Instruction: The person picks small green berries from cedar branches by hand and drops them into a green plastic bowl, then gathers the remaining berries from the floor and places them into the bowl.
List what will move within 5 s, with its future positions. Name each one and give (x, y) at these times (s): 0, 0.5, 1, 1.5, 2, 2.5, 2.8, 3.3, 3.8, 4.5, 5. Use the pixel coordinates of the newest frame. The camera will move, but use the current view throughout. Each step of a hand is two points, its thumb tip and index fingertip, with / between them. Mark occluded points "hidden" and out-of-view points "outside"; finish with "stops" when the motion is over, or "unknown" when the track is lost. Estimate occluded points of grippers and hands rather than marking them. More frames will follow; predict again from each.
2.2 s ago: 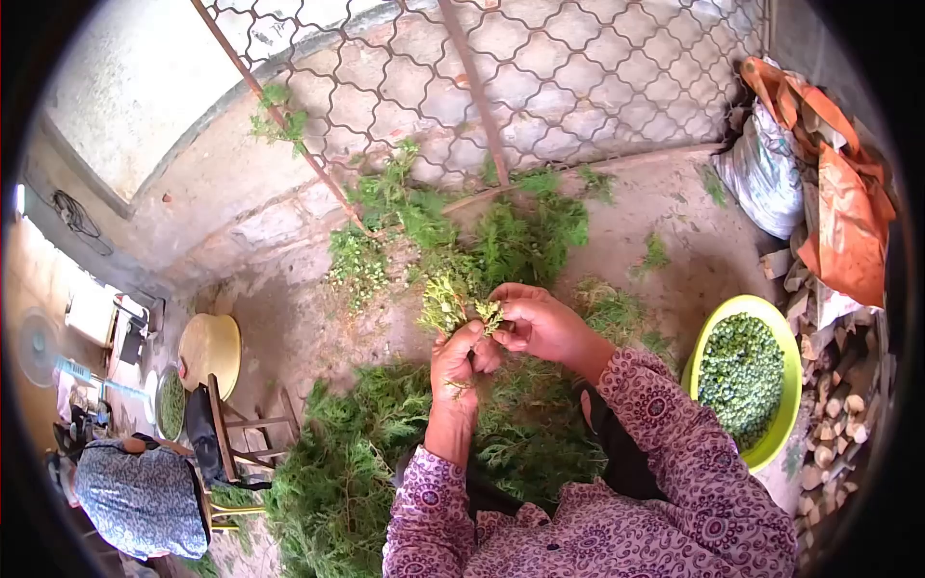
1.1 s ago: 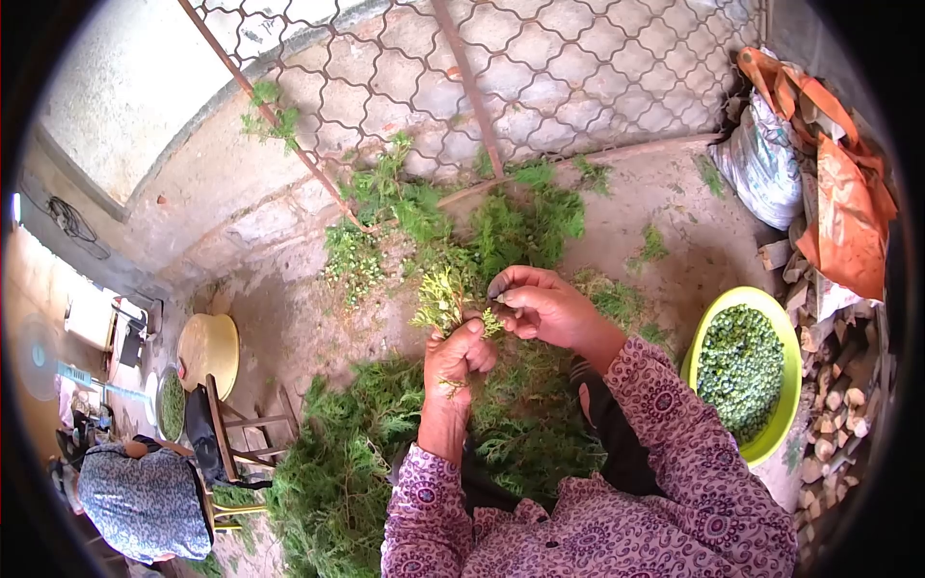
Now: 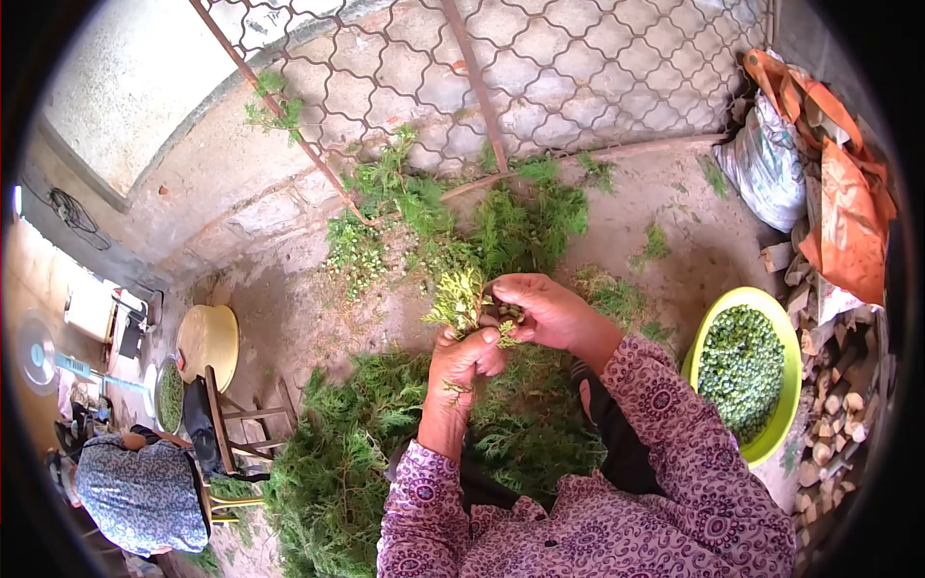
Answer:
pale green cedar sprig with berries: (460, 301) (474, 297) (477, 299) (467, 288) (475, 288) (478, 289) (480, 290) (480, 284) (484, 287) (489, 286) (493, 291)
handful of small green berries: (510, 311) (522, 301) (535, 292) (547, 283) hidden hidden hidden (522, 303) hidden hidden hidden
left hand: (491, 331)/(490, 325) (483, 318)/(489, 313) (492, 316)/(490, 314) (489, 310)/(488, 302) (500, 316)/(509, 305) (495, 315)/(504, 309) (488, 312)/(490, 304) (488, 310)/(489, 300) (488, 310)/(486, 311) (496, 311)/(499, 306) (495, 318)/(501, 311)
right hand: (501, 287)/(495, 299) (508, 293)/(509, 291) (533, 246)/(532, 238) (533, 256)/(531, 254) (496, 302)/(498, 300) (500, 297)/(500, 296) (503, 299)/(502, 298) (510, 288)/(515, 293) (533, 261)/(536, 265) (504, 292)/(512, 315) (502, 305)/(508, 318)

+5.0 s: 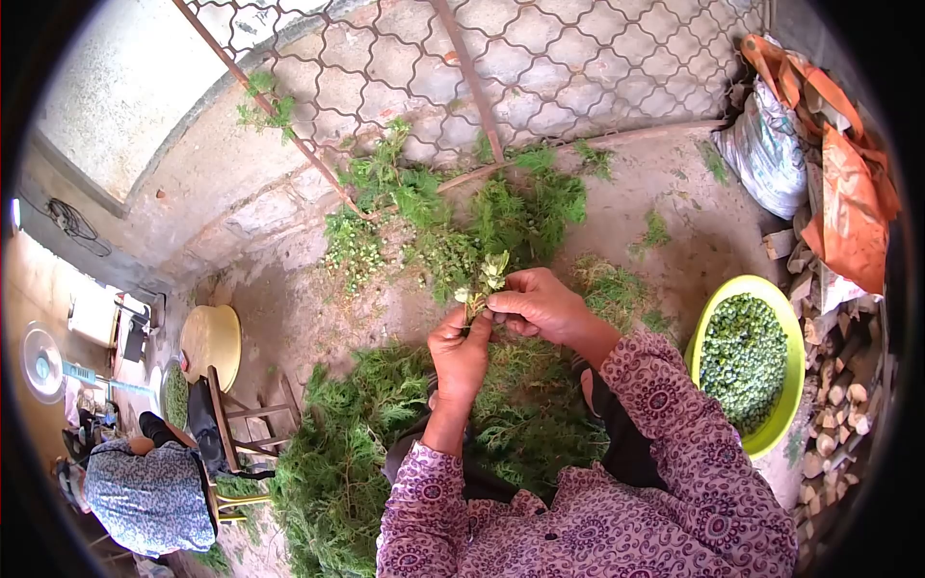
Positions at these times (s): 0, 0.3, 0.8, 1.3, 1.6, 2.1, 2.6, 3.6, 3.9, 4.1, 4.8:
pale green cedar sprig with berries: (484, 285) (476, 285) (468, 286) (478, 272) (478, 271) (479, 292) (473, 294) (457, 282) (466, 273) (478, 275) (486, 275)
left hand: (487, 312)/(493, 305) (486, 309)/(492, 306) (484, 310)/(486, 302) (495, 322)/(470, 297) (498, 322)/(471, 295) (488, 320)/(488, 311) (483, 314)/(479, 304) (472, 303)/(478, 293) (479, 296)/(485, 287) (500, 299)/(502, 301) (509, 294)/(506, 291)
right hand: (493, 299)/(500, 312) (501, 300)/(503, 307) (503, 300)/(497, 299) (486, 306)/(492, 305) (490, 303)/(490, 302) (495, 318)/(500, 316) (509, 283)/(508, 280) (494, 274)/(495, 275) (504, 273)/(507, 271) (534, 246)/(533, 248) (508, 282)/(512, 273)

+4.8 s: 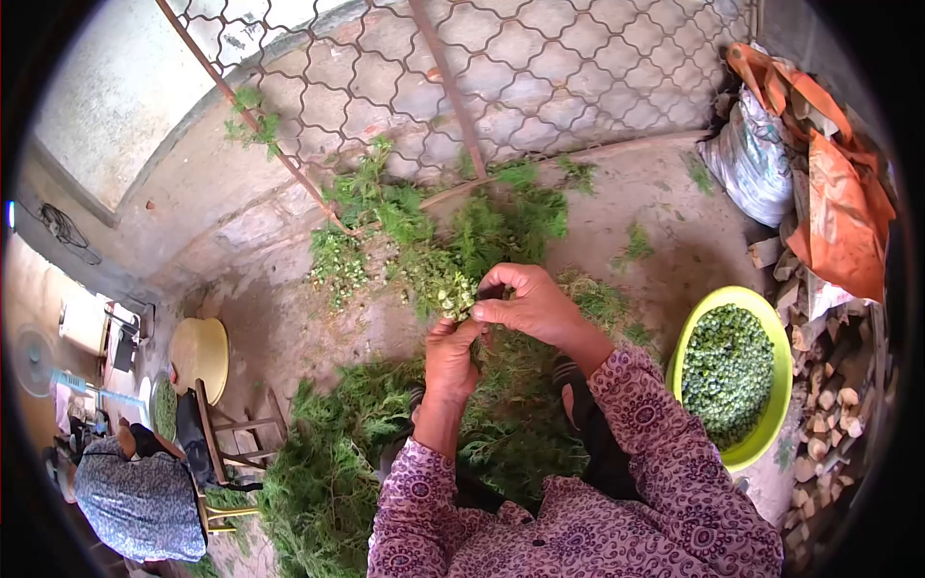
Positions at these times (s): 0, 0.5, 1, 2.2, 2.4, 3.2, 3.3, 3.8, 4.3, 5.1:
pale green cedar sprig with berries: (455, 298) (445, 306) (441, 305) (445, 309) (451, 310) (439, 310) (442, 310) (433, 316) (431, 319) (427, 321)
handful of small green berries: hidden hidden (497, 315) (515, 298) (510, 302) hidden hidden hidden hidden (483, 321)
left hand: (479, 316)/(476, 313) (468, 324)/(466, 319) (461, 329)/(457, 317) (453, 331)/(460, 319) (454, 336)/(456, 314) (445, 328)/(444, 319) (447, 328)/(446, 320) (437, 327)/(438, 321) (436, 328)/(435, 322) (433, 330)/(433, 326)
right hand: (475, 305)/(480, 295) (479, 297)/(482, 308) (479, 292)/(475, 294) (496, 279)/(489, 275) (491, 282)/(483, 280) (461, 330)/(464, 326) (458, 329)/(459, 324) (460, 315)/(460, 321) (457, 309)/(458, 313) (468, 299)/(462, 298)

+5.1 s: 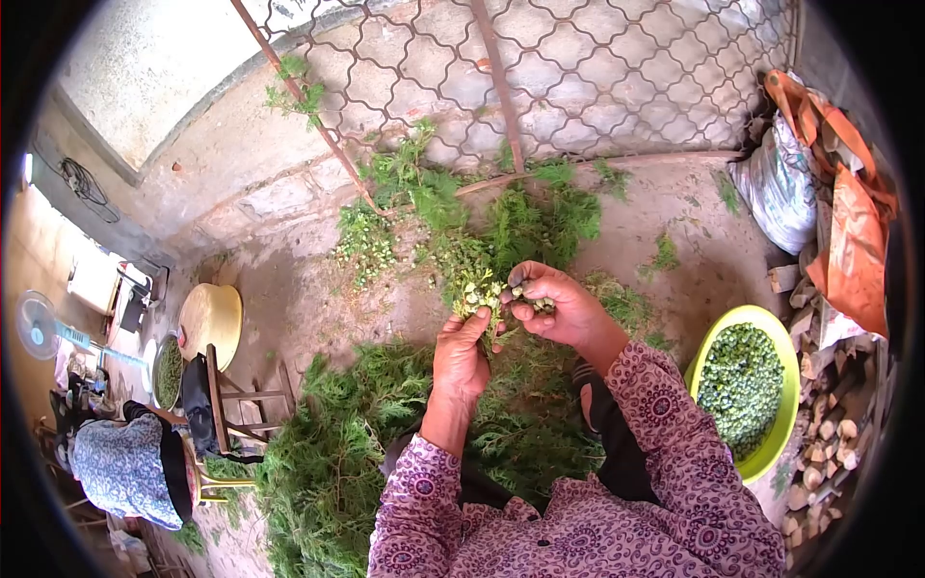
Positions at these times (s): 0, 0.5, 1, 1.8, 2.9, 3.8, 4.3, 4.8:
right hand: (526, 280)/(520, 279) (512, 286)/(518, 297) (518, 291)/(516, 299) (503, 299)/(506, 307) (506, 308)/(498, 300) (507, 317)/(502, 299) (513, 309)/(514, 307) (503, 305)/(504, 308)

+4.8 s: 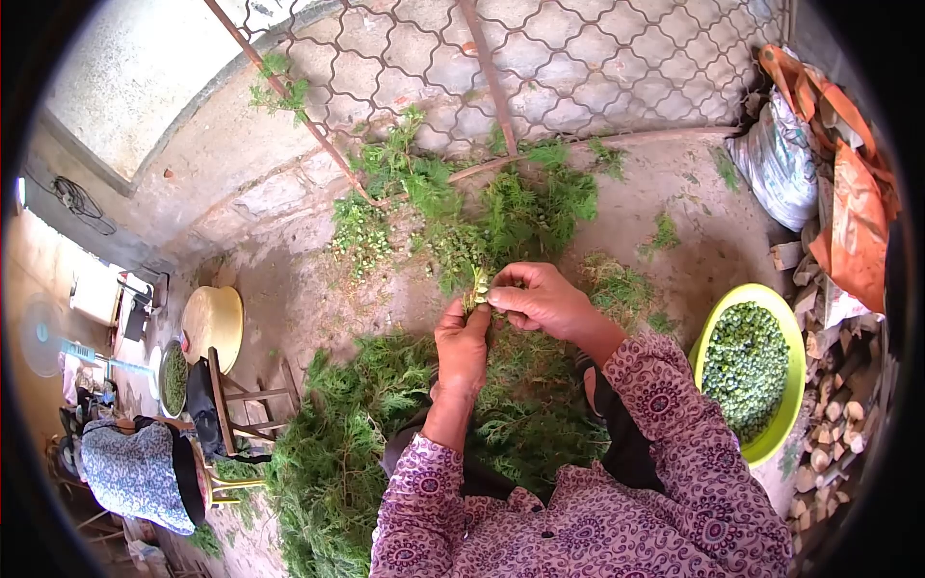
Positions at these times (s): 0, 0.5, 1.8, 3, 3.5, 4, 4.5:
pale green cedar sprig with berries: (478, 290) (490, 288) (488, 301) (493, 304) (499, 307) (504, 313) (487, 335)
handful of small green berries: hidden hidden hidden hidden hidden (591, 273) (774, 374)
left hand: (485, 304)/(487, 293) (499, 307)/(505, 295) (486, 313)/(494, 311) (491, 313)/(494, 310) (499, 320)/(504, 319) (483, 313)/(487, 307) (477, 328)/(478, 324)
right hand: (494, 294)/(496, 297) (502, 295)/(504, 294) (503, 292)/(504, 291) (505, 300)/(509, 308) (512, 316)/(514, 318) (593, 254)/(582, 249) (784, 356)/(779, 355)

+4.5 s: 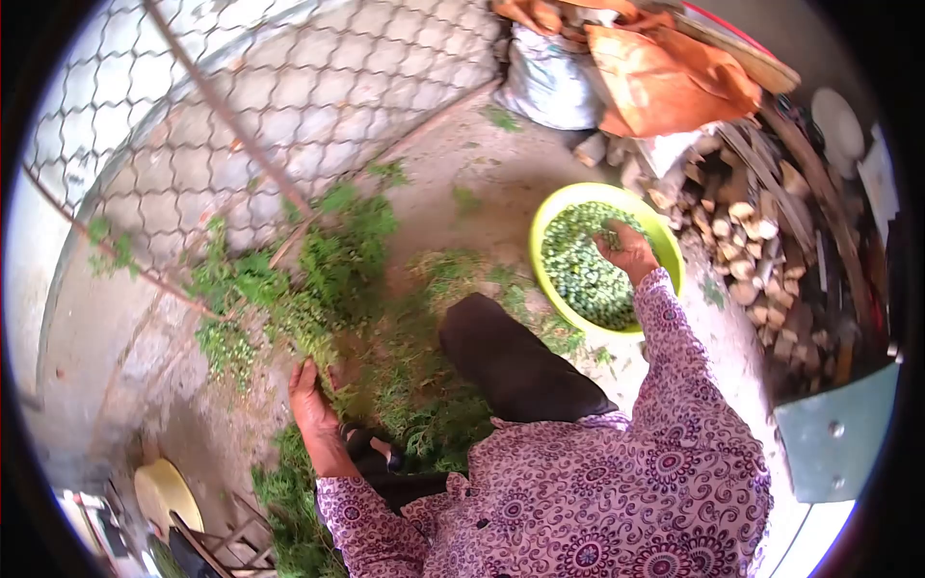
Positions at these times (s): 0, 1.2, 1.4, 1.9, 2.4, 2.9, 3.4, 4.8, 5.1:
small dark green cedar sprig: hidden hidden hidden hidden hidden hidden (399, 352) (371, 356) (364, 362)
left hand: (309, 359)/(310, 356) (366, 552)/(361, 550) (360, 544)/(353, 543) (314, 417)/(319, 416) (359, 414)/(366, 416) (373, 413)/(376, 414) (375, 413)/(378, 413) (376, 367)/(361, 352) (365, 365)/(370, 364)
right hand: (607, 220)/(604, 223) (601, 254)/(598, 259) (556, 245)/(554, 251) (437, 281)/(442, 288) (382, 321)/(380, 317) (411, 364)/(404, 362) (409, 351)/(407, 348) (377, 351)/(377, 355) (375, 340)/(377, 345)

